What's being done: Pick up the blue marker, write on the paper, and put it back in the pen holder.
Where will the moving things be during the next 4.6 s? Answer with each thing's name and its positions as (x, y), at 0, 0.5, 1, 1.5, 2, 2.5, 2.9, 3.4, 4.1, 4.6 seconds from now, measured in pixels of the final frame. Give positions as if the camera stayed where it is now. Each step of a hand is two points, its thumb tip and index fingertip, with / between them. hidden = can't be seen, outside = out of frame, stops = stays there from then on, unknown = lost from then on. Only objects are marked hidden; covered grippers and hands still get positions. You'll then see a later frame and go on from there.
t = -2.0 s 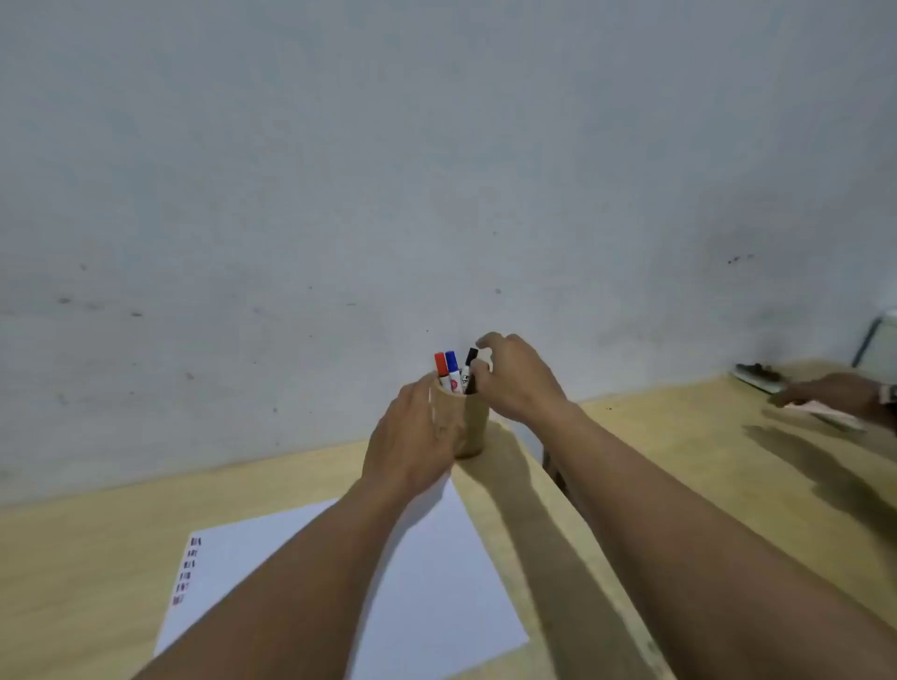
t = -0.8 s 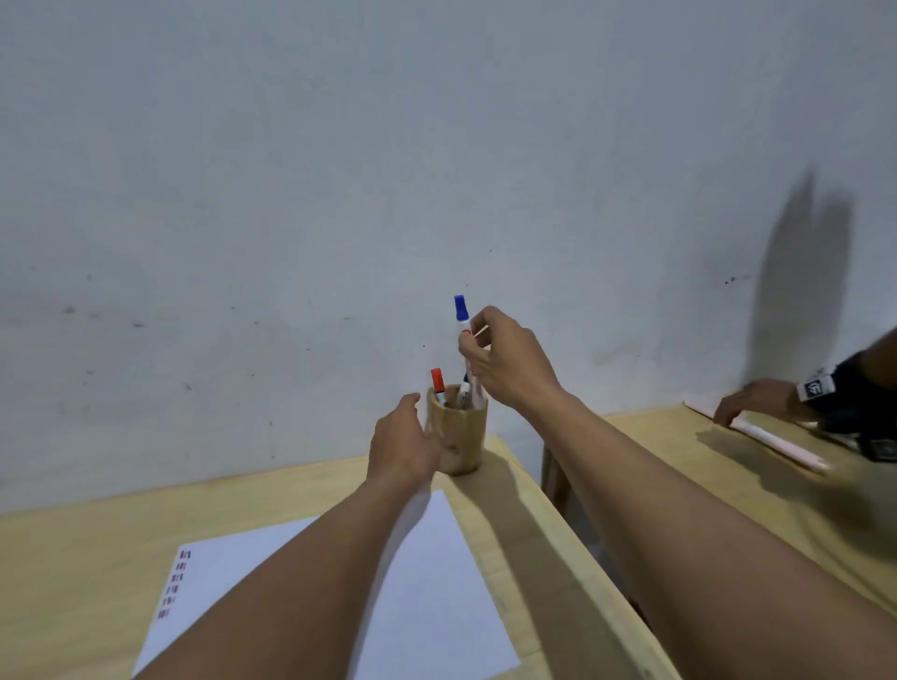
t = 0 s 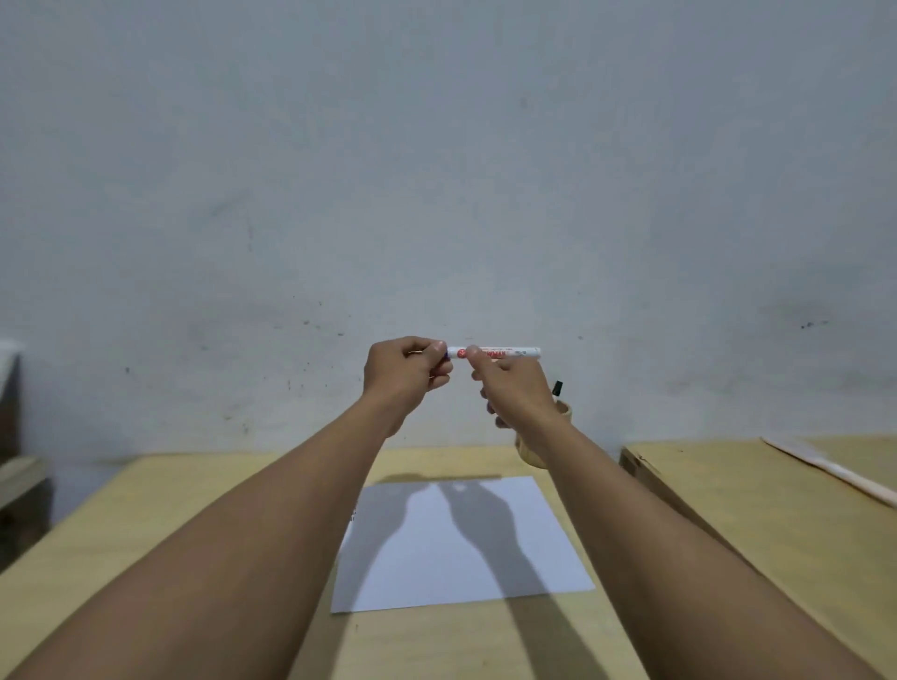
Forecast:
blue marker: (486, 353) (440, 385) (401, 438) (380, 477) (380, 479) (387, 478) (402, 459) (438, 428) (455, 407) (466, 427)
blue marker cap: (443, 352) (363, 413) (346, 455) (331, 491) (331, 491) (331, 491) (330, 485) (383, 434) (412, 404) (450, 385)
left hand: (439, 348)/(445, 356) (365, 403)/(363, 417) (319, 490)/(331, 483) (315, 510)/(313, 485) (317, 512)/(315, 482) (311, 509)/(313, 488) (329, 489)/(334, 476) (377, 431)/(381, 429) (404, 400)/(411, 395) (442, 373)/(454, 366)
right hand: (474, 346)/(473, 384) (418, 388)/(409, 396) (372, 452)/(371, 462) (357, 497)/(370, 517) (356, 495)/(369, 515) (363, 493)/(370, 515) (367, 468)/(376, 474) (422, 423)/(418, 433) (454, 404)/(448, 405) (463, 426)/(463, 431)

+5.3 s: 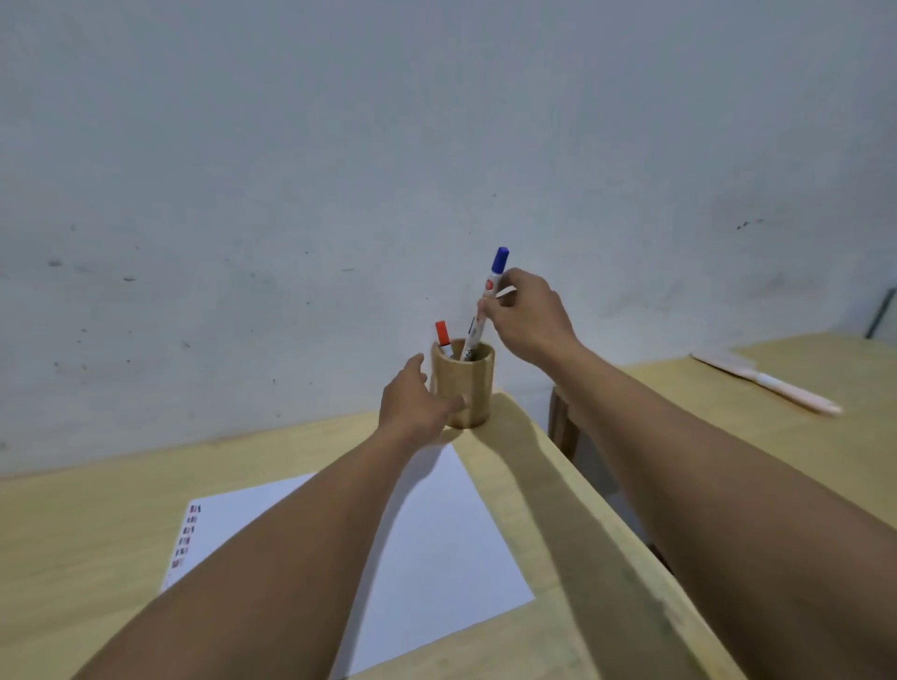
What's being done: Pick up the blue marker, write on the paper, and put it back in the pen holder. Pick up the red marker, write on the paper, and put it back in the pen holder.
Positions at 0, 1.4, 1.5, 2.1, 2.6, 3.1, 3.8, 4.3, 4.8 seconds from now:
blue marker: (485, 304) (476, 342) stops
red marker: (446, 348) (457, 312) (456, 300) (365, 384) (271, 327) (276, 357) (238, 458) (215, 501) (217, 501)
blue marker cap: (500, 259) (479, 321) stops
red marker cap: (442, 332) (456, 270) (456, 250) (316, 329) (186, 327) (192, 363) (152, 508) (160, 513) (160, 513)
left hand: (470, 398)/(421, 353) (460, 402)/(425, 361) (450, 390)/(411, 347) (294, 305)/(308, 317) (172, 321)/(188, 324) (169, 342)/(190, 375) (137, 512)/(153, 501) (113, 548)/(127, 542) (120, 550)/(134, 511)
right hand: (485, 288)/(486, 292) (453, 278)/(459, 283) (451, 258)/(457, 265) (322, 342)/(335, 350) (288, 337)/(289, 333) (216, 352)/(210, 366) (182, 498)/(187, 508) (173, 544)/(194, 558) (171, 543)/(200, 563)

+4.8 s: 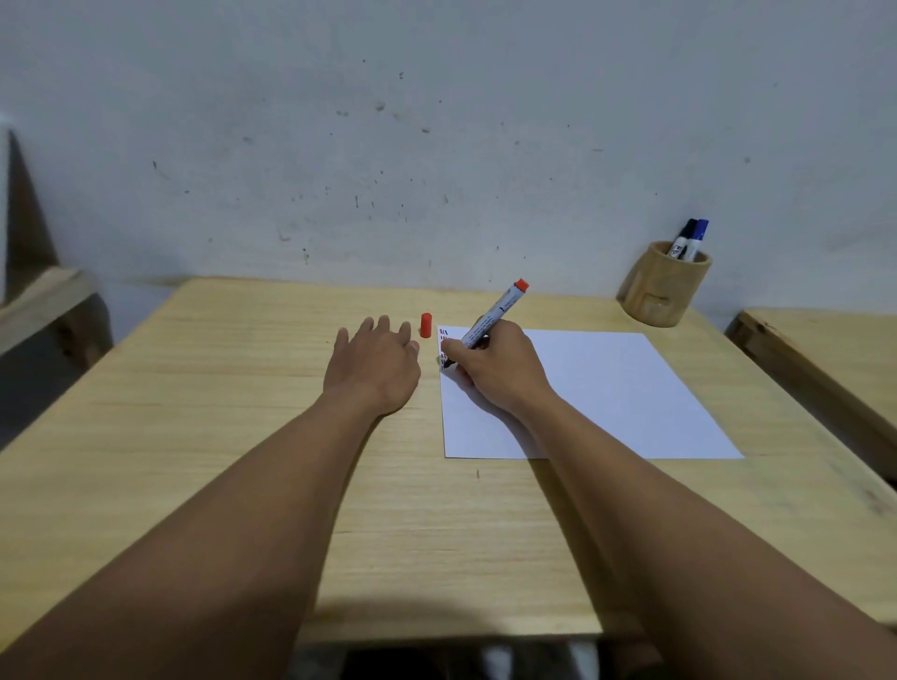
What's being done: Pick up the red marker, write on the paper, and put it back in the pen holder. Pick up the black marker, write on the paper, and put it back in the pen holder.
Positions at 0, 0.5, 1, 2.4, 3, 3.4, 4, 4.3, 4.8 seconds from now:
red marker: (486, 321) (484, 324) (502, 311) (608, 226) (648, 243) (725, 200) (689, 233) (663, 245) (663, 245)
red marker cap: (425, 325) (425, 325) (428, 325) (547, 215) (612, 211) (733, 145) (694, 204) (661, 230) (661, 230)
left hand: (407, 342)/(402, 321) (408, 343)/(403, 322) (415, 311)/(413, 292) (541, 199)/(543, 206) (620, 181)/(629, 183) (625, 243)/(641, 216) (693, 303)/(658, 275) (694, 293)/(654, 271) (693, 294)/(656, 269)
right hand: (450, 343)/(468, 362) (451, 347)/(470, 362) (458, 320)/(467, 335) (622, 211)/(603, 219) (661, 239)/(644, 248) (729, 198)/(722, 206) (686, 236)/(694, 251) (737, 230)/(731, 240) (698, 226)/(687, 240)

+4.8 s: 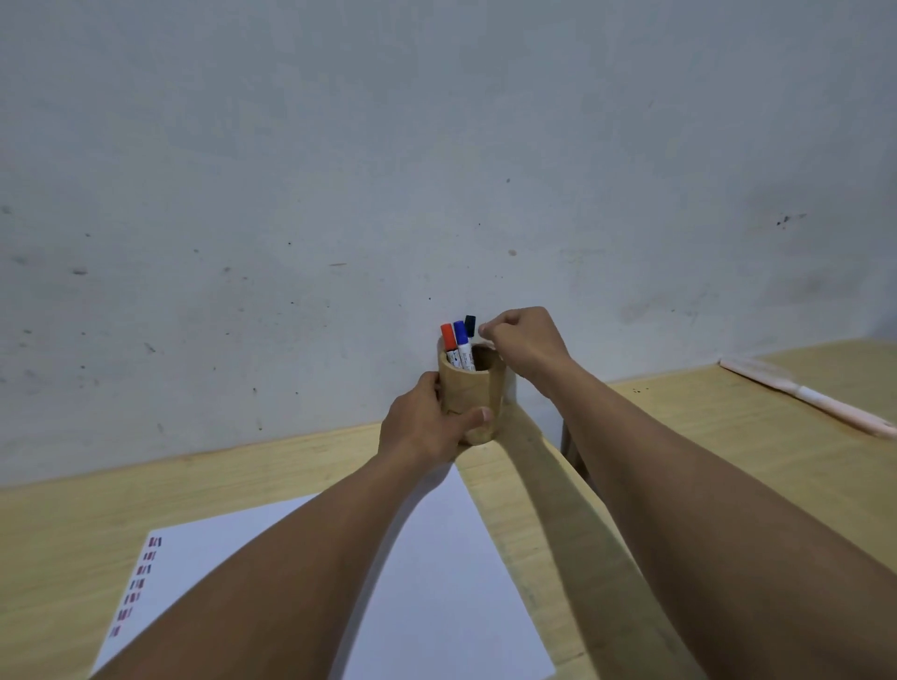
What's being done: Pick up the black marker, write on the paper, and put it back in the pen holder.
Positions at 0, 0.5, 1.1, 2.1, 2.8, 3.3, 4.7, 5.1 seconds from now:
black marker: (472, 341) (469, 339) (474, 303) (300, 324) (267, 293) (226, 395) (195, 539) (208, 529)
black marker cap: (469, 325) (465, 321) (481, 250) (234, 279) (154, 300) (49, 502) (71, 589) (71, 589)
left hand: (490, 407)/(454, 379) (491, 408)/(455, 379) (472, 411)/(432, 368) (212, 272)/(226, 268) (127, 288)/(146, 300) (32, 487)/(33, 497) (25, 650)/(51, 575) (21, 652)/(54, 586)
right hand: (483, 326)/(479, 340) (473, 324)/(483, 334) (478, 260)/(480, 270) (270, 332)/(280, 339) (161, 287)/(164, 294) (140, 419)/(133, 425) (120, 586)/(155, 616) (135, 580)/(161, 603)

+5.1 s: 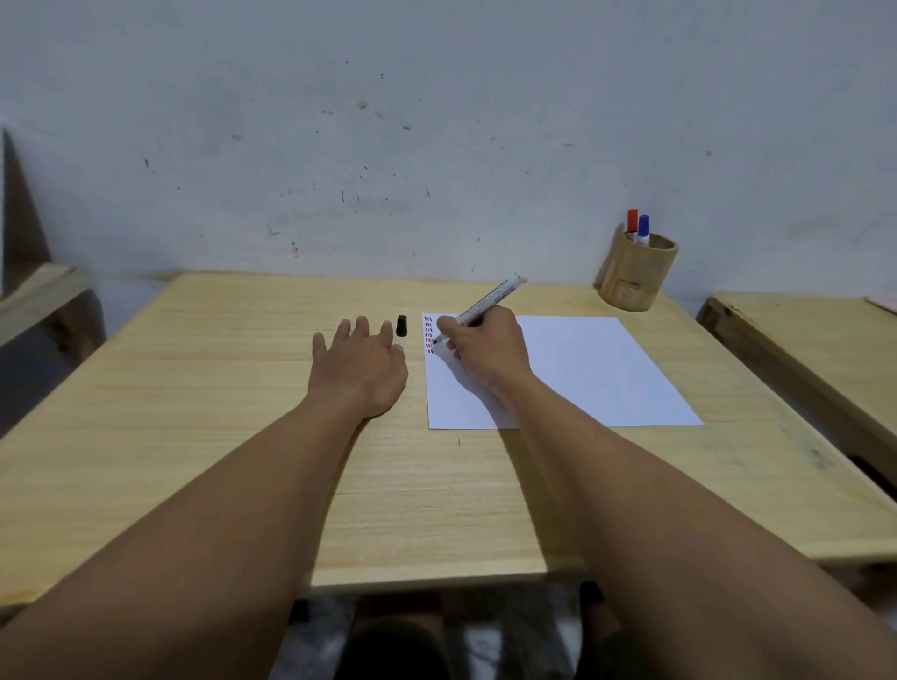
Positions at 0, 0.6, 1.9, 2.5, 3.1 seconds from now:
black marker: (481, 307) (509, 277) (604, 205) (600, 231) (704, 183)
black marker cap: (401, 325) (413, 309) (537, 205) (558, 196) (731, 133)
left hand: (389, 346)/(384, 326) (410, 297)/(415, 302) (533, 188)/(532, 204) (559, 171)/(569, 180) (650, 271)/(611, 239)
right hand: (446, 323)/(452, 343) (484, 273)/(481, 287) (598, 193)/(603, 204) (606, 224)/(591, 236) (694, 187)/(699, 186)

